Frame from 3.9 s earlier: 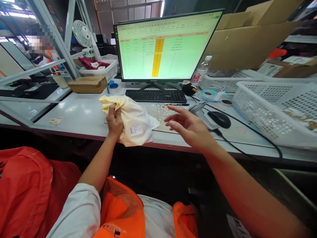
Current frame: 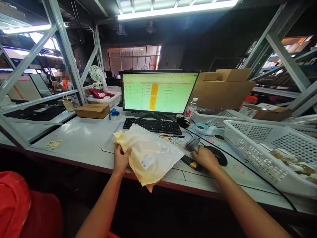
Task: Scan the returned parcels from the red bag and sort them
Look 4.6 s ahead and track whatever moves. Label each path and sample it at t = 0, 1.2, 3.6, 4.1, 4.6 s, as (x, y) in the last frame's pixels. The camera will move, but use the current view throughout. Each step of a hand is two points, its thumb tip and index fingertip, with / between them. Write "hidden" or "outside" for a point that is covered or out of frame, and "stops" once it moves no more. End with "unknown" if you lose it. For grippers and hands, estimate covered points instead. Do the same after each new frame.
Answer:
yellow garment in frosted plastic bag: (149, 155) (124, 156) hidden hidden hidden
black plastic parcel: hidden hidden outside (66, 144) (143, 153)
left hand: (132, 147)/(126, 143) (108, 145)/(108, 151) outside (53, 139)/(59, 142) (132, 144)/(130, 149)
right hand: (193, 151)/(196, 150) (161, 132)/(162, 128) unknown

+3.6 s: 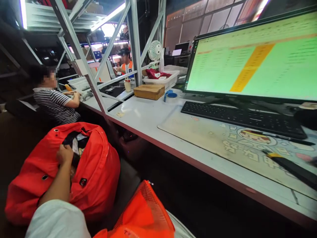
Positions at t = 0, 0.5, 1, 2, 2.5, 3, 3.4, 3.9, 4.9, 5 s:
gray barcode scanner: outside outside outside (302, 128) (315, 126) outside outside outside stops
black plastic parcel: (75, 143) (136, 115) (214, 144) (215, 147) (216, 146) (215, 147) (217, 145) (217, 146) (209, 143) (207, 145)
black and yellow utility knife: (292, 168) (292, 168) (292, 168) (292, 168) (292, 168) (292, 168) (292, 168) (292, 168) (273, 141) (241, 131)
left hand: (67, 147)/(68, 147) (129, 108)/(131, 112) (198, 130)/(194, 135) (198, 132)/(195, 138) (197, 132)/(194, 137) (197, 132)/(194, 138) (204, 130)/(195, 137) (209, 136)/(201, 136) (200, 142)/(191, 124) (200, 146)/(188, 124)

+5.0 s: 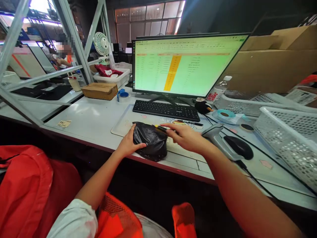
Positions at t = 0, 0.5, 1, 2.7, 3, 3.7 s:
black and yellow utility knife: (165, 130) (195, 140) (208, 155) stops
clear oval zip case: hidden hidden hidden (148, 187) (155, 168) (154, 151)
pink adhesive bra in plastic film: hidden hidden hidden (148, 191) (155, 171) (155, 152)
left hand: (145, 144)/(135, 124) (146, 144)/(137, 123) (153, 139)/(154, 140) (140, 179)/(143, 170) (147, 164)/(143, 148) (141, 142)/(156, 140)
right hand: (166, 129)/(159, 125) (197, 142)/(190, 137) (160, 130)/(157, 124) unknown

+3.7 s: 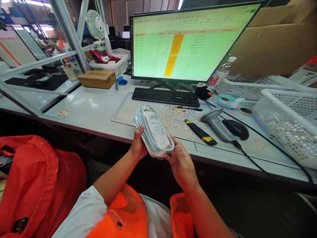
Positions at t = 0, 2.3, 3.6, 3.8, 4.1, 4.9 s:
clear oval zip case: (154, 132) (170, 183) (137, 112) stops
pink adhesive bra in plastic film: (156, 134) (168, 184) (188, 109) (179, 114) (173, 123) (162, 135)
left hand: (141, 123)/(156, 123) (153, 146)/(157, 151) (143, 127)/(146, 105) (160, 126)/(160, 102) (164, 115)/(174, 115) (143, 99)/(133, 111)
right hand: (174, 144)/(167, 135) (153, 164)/(147, 154) (190, 116)/(194, 115) (183, 121)/(186, 120) (180, 124)/(187, 123) (180, 151)/(177, 154)

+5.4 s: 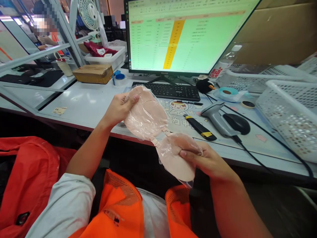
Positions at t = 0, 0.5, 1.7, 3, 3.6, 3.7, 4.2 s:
clear oval zip case: (127, 108) (127, 108) (149, 121) (159, 163) (157, 170) (155, 169) (146, 127)
pink adhesive bra in plastic film: (159, 136) (169, 132) hidden (163, 169) (165, 177) (164, 176) (146, 128)
left hand: (143, 95)/(135, 107) (160, 129)/(165, 114) (148, 135)/(140, 107) (153, 157)/(149, 133) (156, 161)/(153, 143) (149, 150)/(148, 138) (131, 124)/(145, 125)
right hand: (178, 152)/(171, 151) (189, 129)/(167, 126) (155, 114)/(156, 112) (182, 163)/(168, 147) (184, 169)/(163, 155) (188, 166)/(171, 154) (158, 143)/(157, 118)

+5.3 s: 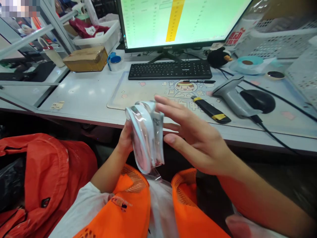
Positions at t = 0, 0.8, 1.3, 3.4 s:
clear oval zip case: (146, 136) (141, 127) (157, 142) (172, 170)
pink adhesive bra in plastic film: (145, 139) (140, 132) (156, 144) (181, 180)
right hand: (167, 134)/(155, 107) (157, 151)/(148, 145) (180, 140)/(167, 139) (203, 171)/(183, 167)

